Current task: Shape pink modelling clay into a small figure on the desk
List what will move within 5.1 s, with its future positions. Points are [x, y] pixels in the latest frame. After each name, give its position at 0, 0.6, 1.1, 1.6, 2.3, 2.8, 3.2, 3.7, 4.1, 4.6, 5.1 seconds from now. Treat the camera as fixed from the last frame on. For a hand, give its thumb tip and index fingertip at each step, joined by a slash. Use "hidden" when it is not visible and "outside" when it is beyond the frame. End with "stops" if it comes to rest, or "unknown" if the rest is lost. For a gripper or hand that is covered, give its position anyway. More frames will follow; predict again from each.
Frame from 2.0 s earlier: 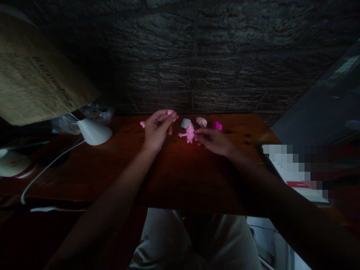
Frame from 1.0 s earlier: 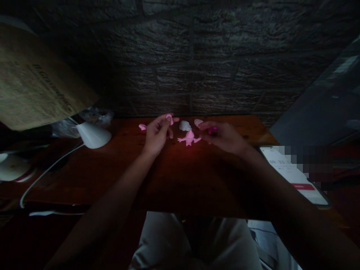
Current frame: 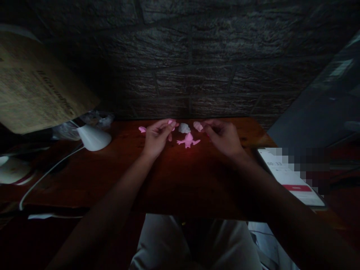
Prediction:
pink clay figure body with arms: [188, 141] [188, 141] [188, 141] [188, 141] [188, 141] [188, 141] [188, 154] [190, 149] [193, 137] [196, 137] [198, 140]
flattened pink clay lump: [171, 123] [185, 128] [183, 133] [182, 127] [191, 131] [184, 130] [177, 125] [172, 123] [171, 128] [175, 131] [168, 135]
left hand: [176, 124]/[176, 122] [186, 129]/[191, 128] [187, 132]/[188, 132] [187, 130]/[190, 130] [192, 134]/[194, 132] [185, 127]/[184, 127] [178, 123]/[178, 124] [173, 121]/[171, 125] [173, 125]/[171, 122] [176, 127]/[173, 128] [181, 137]/[179, 135]
right hand: [203, 125]/[200, 128] [186, 139]/[186, 130] [186, 139]/[183, 131] [185, 139]/[183, 119] [191, 128]/[187, 134] [194, 135]/[188, 134] [192, 162]/[179, 157] [187, 150]/[183, 150] [194, 134]/[193, 133] [196, 133]/[194, 133] [198, 141]/[194, 138]

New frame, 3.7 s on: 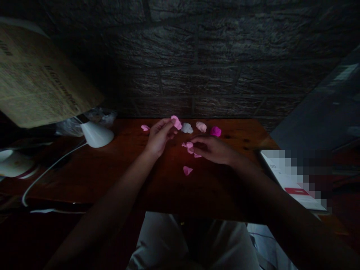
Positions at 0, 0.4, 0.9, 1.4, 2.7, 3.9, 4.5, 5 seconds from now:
pink clay figure body with arms: [192, 149] [197, 137] [199, 137] [200, 141] [200, 149] stops
flattened pink clay lump: [176, 122] [174, 128] [178, 130] [171, 135] [176, 136] stops
small pink clay legs piece: [186, 145] [186, 145] [186, 145] [186, 145] [191, 135] stops
left hand: [177, 120]/[175, 124] [176, 124]/[175, 122] [179, 126]/[176, 128] [183, 137]/[182, 135] [192, 140]/[192, 135] [192, 140]/[191, 130] [194, 140]/[193, 129] [193, 136]/[192, 132]
right hand: [190, 150]/[186, 150] [198, 134]/[196, 133] [199, 133]/[197, 133] [201, 142]/[197, 138] [194, 141]/[189, 136] [196, 134]/[193, 129] [194, 136]/[191, 132] [194, 138]/[191, 132]

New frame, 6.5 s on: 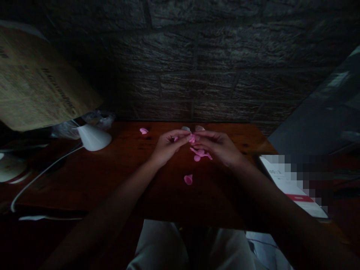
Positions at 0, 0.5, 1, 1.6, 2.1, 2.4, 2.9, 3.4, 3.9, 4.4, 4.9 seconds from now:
pink clay figure body with arms: [199, 154] [199, 154] [199, 154] [199, 154] [199, 154] [199, 154] [199, 154] [199, 154] [199, 154] [201, 141] [217, 126]
small pink clay legs piece: [192, 139] [191, 139] [194, 138] [189, 134] [194, 142] [194, 144] [200, 139] [202, 141] stops
left hand: [192, 137]/[192, 134] [191, 137]/[190, 134] [192, 140]/[192, 135] [191, 139]/[188, 133] [193, 146]/[194, 136] [195, 148]/[197, 140] [193, 142]/[193, 137] [189, 139]/[190, 138] [189, 138]/[189, 138] [187, 136]/[188, 136] [198, 139]/[200, 138]
right hand: [194, 139]/[191, 135] [193, 139]/[190, 136] [193, 141]/[189, 137] [195, 137]/[194, 134] [196, 137]/[194, 137] [195, 141]/[193, 138] [200, 137]/[198, 139] [206, 143]/[201, 144] [204, 154]/[197, 151] [201, 144]/[196, 139] [217, 125]/[214, 122]

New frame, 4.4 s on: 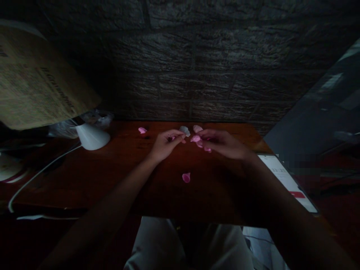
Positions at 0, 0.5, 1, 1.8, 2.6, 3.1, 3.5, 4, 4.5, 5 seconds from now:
pink clay figure body with arms: [199, 141] [214, 127] [214, 136] [216, 149] stops
flattened pink clay lump: [173, 138] hidden hidden [190, 135] [188, 135] [188, 135] hidden hidden hidden [185, 134]
small pink clay legs piece: [200, 143] [200, 143] [201, 142] [205, 135] [205, 130] [205, 131] [205, 131] [200, 130] [202, 129] [201, 132]
left hand: [185, 136]/[186, 136] [195, 139]/[197, 139] [201, 141]/[202, 140] [204, 134]/[205, 130] [205, 134]/[205, 129] [205, 132]/[204, 129] [205, 132]/[203, 130] [201, 129]/[200, 129] [201, 131]/[201, 132] [201, 132]/[199, 137]
right hand: [199, 144]/[193, 139] [214, 126]/[211, 122] unknown

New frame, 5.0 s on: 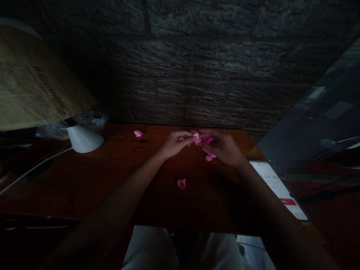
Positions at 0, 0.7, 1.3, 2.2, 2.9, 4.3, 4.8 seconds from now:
pink clay figure body with arms: [210, 156] [210, 156] [210, 156] hidden [205, 142] [192, 146] [193, 146]
small pink clay legs piece: [197, 138] [197, 138] [196, 143] [192, 147] [193, 148] [192, 151] [192, 152]
left hand: [197, 138]/[196, 142] [195, 138]/[195, 141] [194, 142]/[195, 143] [190, 145]/[193, 145] [191, 143]/[192, 143] [188, 154]/[194, 145] [190, 155]/[194, 149]

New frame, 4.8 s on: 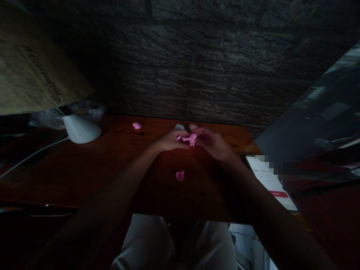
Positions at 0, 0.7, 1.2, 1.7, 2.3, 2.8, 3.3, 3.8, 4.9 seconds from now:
flattened pink clay lump: [179, 138] [182, 137] [182, 138] [181, 138] [173, 133] [171, 129] [172, 130] [173, 131] [168, 121]
pink clay cone-shaped head: [180, 175] [180, 175] [180, 175] [180, 175] [180, 175] [181, 168] [199, 128] [194, 133] [194, 133]
left hand: [189, 147]/[193, 141] [192, 146]/[192, 142] [192, 146]/[192, 142] [191, 146]/[194, 139] [185, 143]/[188, 133] [186, 130]/[187, 128] [186, 131]/[187, 132] [187, 132]/[187, 133] [180, 117]/[181, 121]
right hand: [196, 139]/[191, 132] [194, 141]/[191, 132] [194, 141]/[192, 133] [196, 139]/[196, 127] [194, 150]/[190, 144] [185, 172]/[181, 169] [201, 130]/[198, 126] [197, 132]/[193, 130] [206, 124]/[203, 125]

